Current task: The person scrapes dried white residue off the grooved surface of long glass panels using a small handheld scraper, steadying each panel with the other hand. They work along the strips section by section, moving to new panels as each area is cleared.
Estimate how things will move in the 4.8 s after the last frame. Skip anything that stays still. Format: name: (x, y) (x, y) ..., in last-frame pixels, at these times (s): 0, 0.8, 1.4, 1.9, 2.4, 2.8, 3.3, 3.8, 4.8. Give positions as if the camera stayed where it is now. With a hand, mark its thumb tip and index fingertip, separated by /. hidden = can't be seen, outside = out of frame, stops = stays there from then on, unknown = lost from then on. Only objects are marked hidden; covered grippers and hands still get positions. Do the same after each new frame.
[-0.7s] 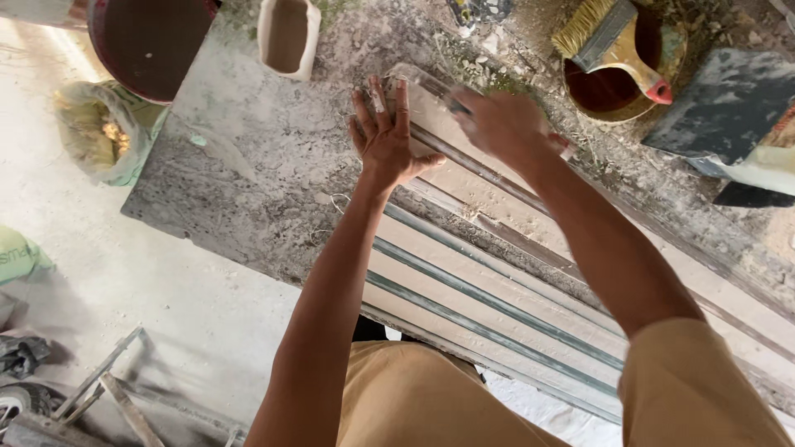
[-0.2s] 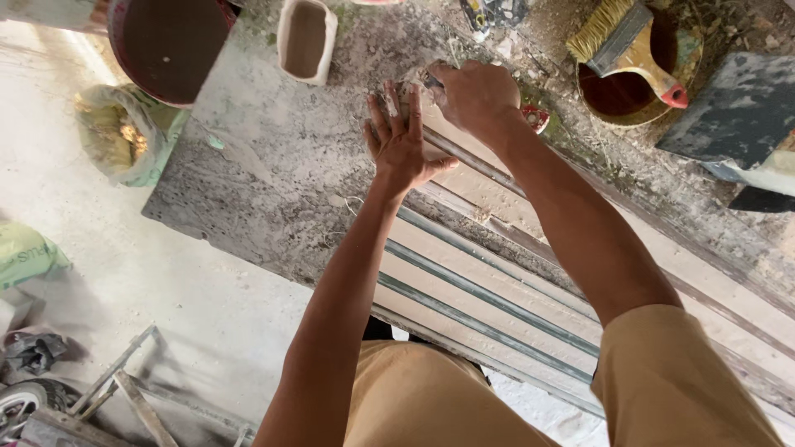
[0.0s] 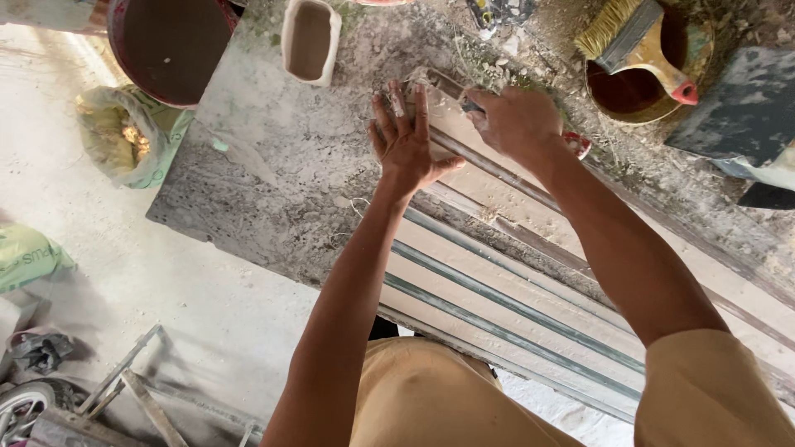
small red-handled scraper: (523, 124) (478, 84) (688, 252) (642, 294) (650, 225) (709, 271) (610, 235) (573, 220) (542, 195)
left hand: (463, 168)/(415, 88) (464, 167)/(417, 89) (454, 167)/(403, 92) (437, 164)/(389, 86) (431, 162)/(377, 78) (436, 161)/(386, 75) (443, 157)/(393, 75) (446, 152)/(401, 75) (436, 160)/(402, 72)
right hand: (460, 116)/(455, 85) (436, 73)/(449, 73) (655, 229)/(655, 216) (620, 275)/(638, 256) (613, 205)/(613, 192) (659, 244)/(665, 222) (574, 225)/(572, 199) (536, 215)/(529, 189) (488, 179)/(483, 150)

